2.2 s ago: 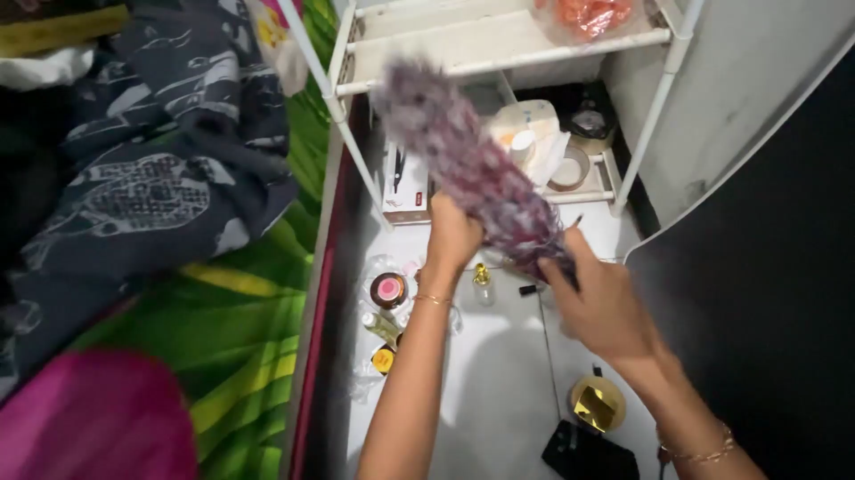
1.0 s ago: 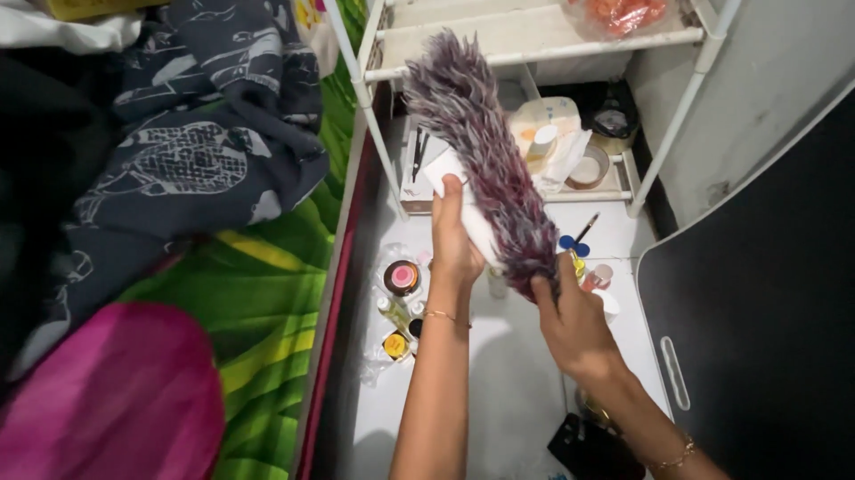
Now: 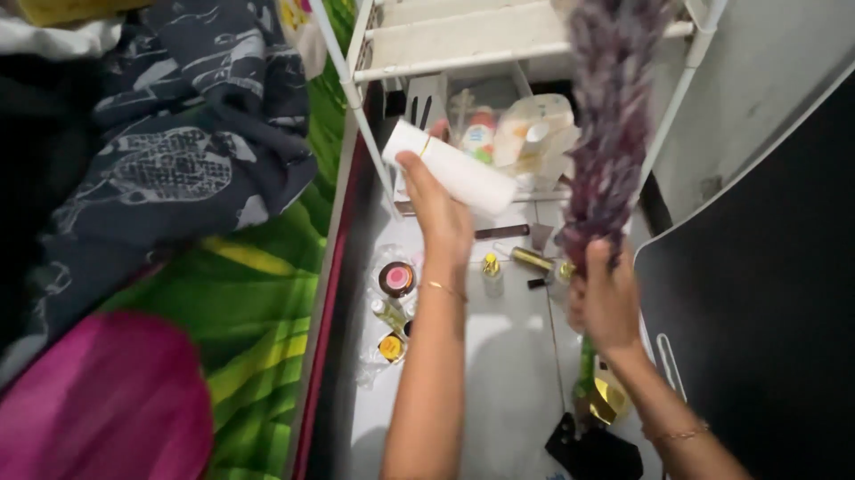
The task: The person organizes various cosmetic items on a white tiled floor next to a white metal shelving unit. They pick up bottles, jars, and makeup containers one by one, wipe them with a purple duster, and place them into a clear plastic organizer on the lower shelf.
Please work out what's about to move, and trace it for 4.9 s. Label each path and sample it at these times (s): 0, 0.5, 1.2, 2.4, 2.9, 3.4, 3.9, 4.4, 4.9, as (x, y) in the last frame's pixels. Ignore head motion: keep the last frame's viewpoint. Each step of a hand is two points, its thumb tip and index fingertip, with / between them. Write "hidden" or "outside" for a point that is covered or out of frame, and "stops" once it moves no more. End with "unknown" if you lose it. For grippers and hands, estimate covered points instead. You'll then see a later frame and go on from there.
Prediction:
purple fluffy duster: (608, 140) (643, 124) (650, 133) (649, 128) (614, 118) (508, 198) (483, 205) (483, 143) (497, 146)
white cylindrical bottle with gold label: (450, 169) (484, 118) (506, 143) stops
white bottle with gold pump: (492, 277) (492, 277) (492, 277) (492, 277) (487, 269) (442, 207) (464, 235) (466, 276) (459, 216)
left hand: (398, 148)/(430, 123) (492, 112)/(470, 98) (517, 167)/(509, 137) (483, 266)/(497, 241) (493, 267)/(499, 258) (385, 194)/(395, 194) (407, 215)/(435, 212) (425, 192)/(466, 200) (494, 222)/(482, 205)
right hand: (598, 234)/(585, 255) (637, 216)/(621, 223) (638, 212)/(628, 214) (635, 196)/(626, 204) (609, 206)/(599, 210) (530, 291)/(550, 280) (507, 337)/(510, 317) (523, 254)/(531, 241) (556, 247)/(553, 249)

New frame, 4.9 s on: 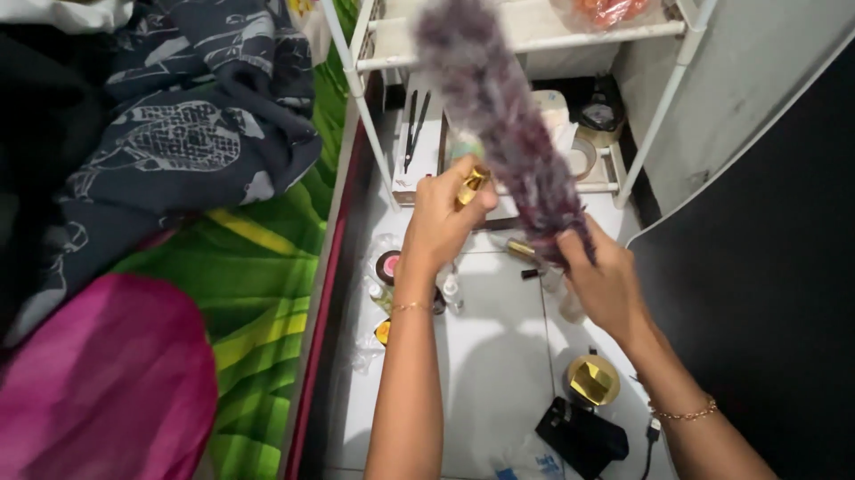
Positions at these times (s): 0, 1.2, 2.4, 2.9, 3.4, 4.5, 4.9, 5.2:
purple fluffy duster: (505, 133) (598, 124) (595, 126) (597, 127) (595, 126) (605, 126) (614, 121) (616, 121)
white bottle with gold pump: (470, 193) (478, 139) (494, 160) (553, 115) stops
clear plastic organizer bin: (487, 100) (487, 100) (490, 102) (453, 91) (451, 102) (500, 89) (504, 96) (507, 99)
left hand: (503, 202)/(489, 189) (487, 135)/(481, 134) (509, 162)/(450, 141) (502, 115)/(454, 130) (491, 157)/(483, 140) (510, 143)/(512, 143) (524, 152)/(526, 148) (536, 145)/(532, 144)
right hand: (559, 232)/(555, 235) (623, 194)/(619, 201) (618, 192)/(628, 189) (620, 191)/(616, 204) (617, 193)/(614, 210) (626, 190)/(621, 208) (631, 184)/(631, 207) (633, 185)/(632, 205)

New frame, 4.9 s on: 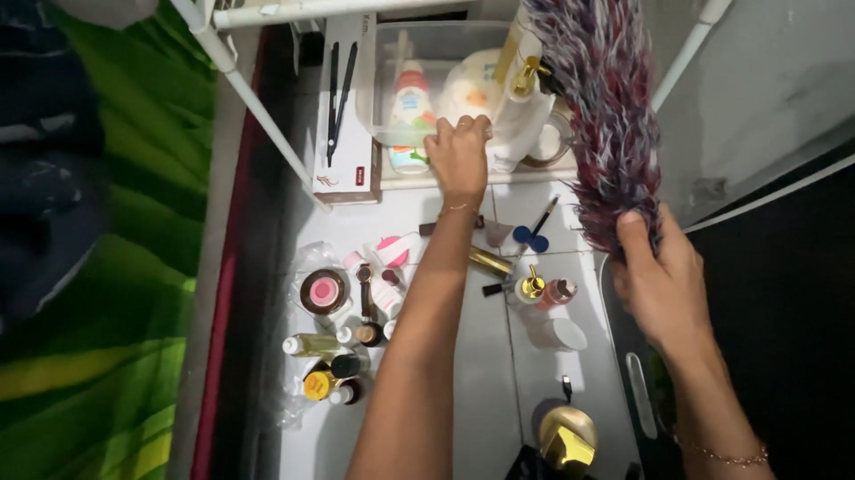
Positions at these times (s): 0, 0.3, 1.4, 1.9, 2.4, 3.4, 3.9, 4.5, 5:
purple fluffy duster: (608, 117) (611, 117) (623, 116) (588, 108) (393, 205) (394, 255) (391, 169) (442, 179) (490, 198)
clear plastic organizer bin: (448, 83) (452, 86) (458, 84) (465, 114) stops
small lilac cosmetic tube: (497, 233) (497, 233) (497, 233) (494, 232) (447, 237) (275, 255) (308, 285) (367, 339) (391, 274)
left hand: (482, 133)/(484, 128) (497, 124)/(492, 122) (492, 122)/(486, 89) (497, 222)/(498, 223) (374, 206)/(364, 205) (215, 199)/(268, 205) (369, 216)/(422, 223) (337, 235)/(386, 233) (330, 186)/(391, 207)
right hand: (628, 213)/(627, 242) (633, 214)/(628, 239) (638, 207)/(630, 226) (614, 225)/(603, 246) (464, 333)/(484, 294) (437, 394)/(451, 364) (439, 357)/(469, 303) (463, 374)/(484, 318) (498, 320)/(482, 318)

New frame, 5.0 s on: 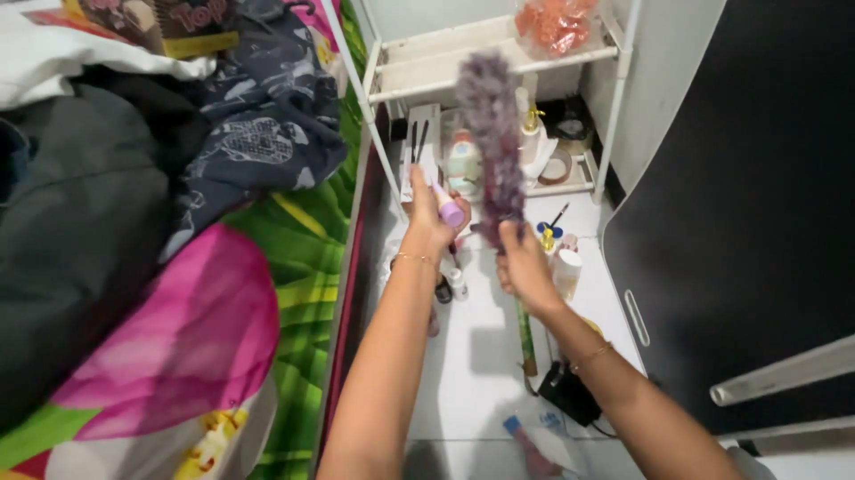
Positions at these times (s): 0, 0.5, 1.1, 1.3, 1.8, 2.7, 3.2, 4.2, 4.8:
purple fluffy duster: (497, 153) (620, 98) (607, 112) (619, 112) (623, 114) (616, 106) (500, 122) (481, 229) (533, 148)
white bottle with gold pump: (549, 245) (549, 245) (549, 245) (549, 245) (549, 245) (534, 245) (507, 218) (442, 153) (475, 160)
small lilac cosmetic tube: (446, 205) (498, 160) (496, 131) (499, 133) (505, 127) hidden hidden hidden hidden
left hand: (413, 165)/(445, 185) (485, 144)/(488, 150) (490, 137)/(487, 135) (498, 145)/(501, 141) (505, 147)/(505, 133) (546, 261)/(542, 243) (504, 186)/(503, 163) (405, 121)/(408, 123) (429, 149)/(460, 139)
right hand: (506, 221)/(500, 234) (604, 175)/(596, 186) (600, 190)/(595, 199) (605, 183)/(602, 198) (611, 178)/(605, 188) (605, 163)/(596, 177) (534, 191)/(535, 211) (504, 280)/(507, 282) (520, 233)/(514, 245)

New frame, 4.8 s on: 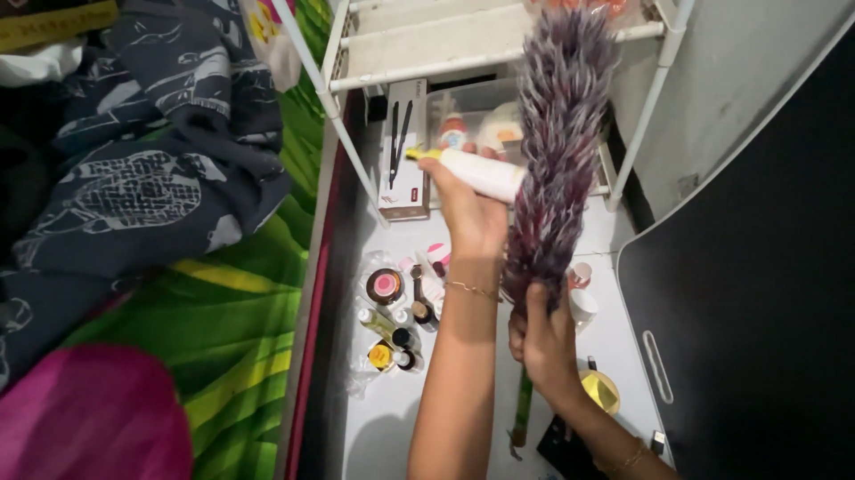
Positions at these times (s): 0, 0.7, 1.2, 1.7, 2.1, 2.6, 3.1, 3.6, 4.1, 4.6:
purple fluffy duster: (557, 167) (497, 151) (510, 127) (545, 137) (588, 127) (656, 112) (650, 110) (700, 106) (664, 120) (678, 124)
white bottle with gold pump: (478, 173) (481, 180) (483, 186) (470, 188) (430, 128) (477, 118) (492, 134) (504, 122) (506, 127) (512, 128)
left hand: (418, 160)/(459, 144) (480, 143)/(497, 140) (505, 151)/(472, 109) (465, 135)/(483, 128) (430, 104)/(425, 86) (488, 114)/(475, 99) (498, 137)/(490, 123) (512, 126)/(505, 111) (506, 129)/(503, 114) (489, 142)/(496, 119)
right hand: (536, 282)/(526, 290) (529, 275)/(542, 248) (551, 243)/(555, 242) (557, 247)/(548, 263) (595, 222)/(603, 207) (647, 210)/(632, 229) (638, 211)/(635, 232) (687, 168)/(655, 209) (644, 191)/(636, 214) (659, 192)/(654, 210)

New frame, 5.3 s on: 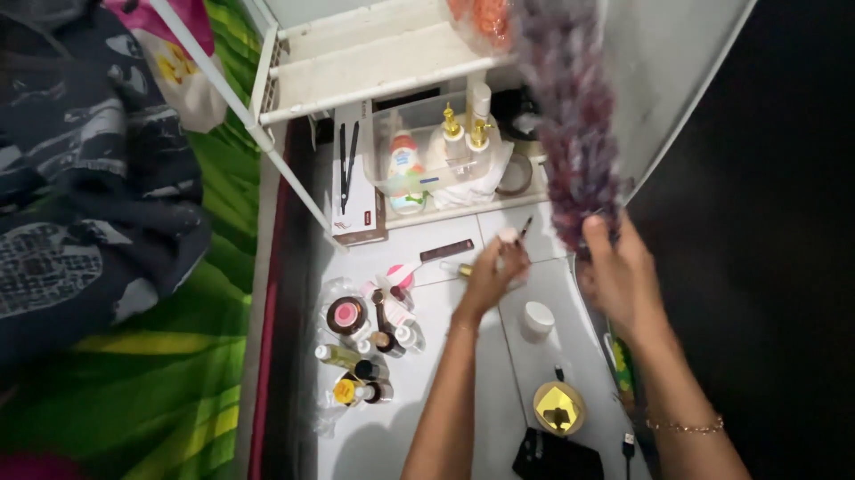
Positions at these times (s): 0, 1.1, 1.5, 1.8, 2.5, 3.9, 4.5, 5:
purple fluffy duster: (574, 120) (495, 142) (475, 180) (519, 144) (482, 117) (623, 91) (600, 106) (607, 118)
small pink bottle with metallic cap: (509, 251) (462, 169) (417, 187) (460, 193) hidden (409, 152) (424, 130) hidden
left hand: (532, 264)/(522, 257) (492, 155)/(444, 131) (375, 172)/(401, 150) (458, 171)/(465, 238) (472, 151)/(476, 135) (439, 145)/(421, 151) (446, 125)/(432, 120) (459, 105)/(470, 111)
right hand: (597, 214)/(592, 219) (539, 262)/(535, 270) (521, 294)/(521, 281) (525, 293)/(553, 263) (526, 262)/(538, 242) (615, 205)/(628, 195) (597, 216)/(604, 221) (599, 213)/(602, 224)

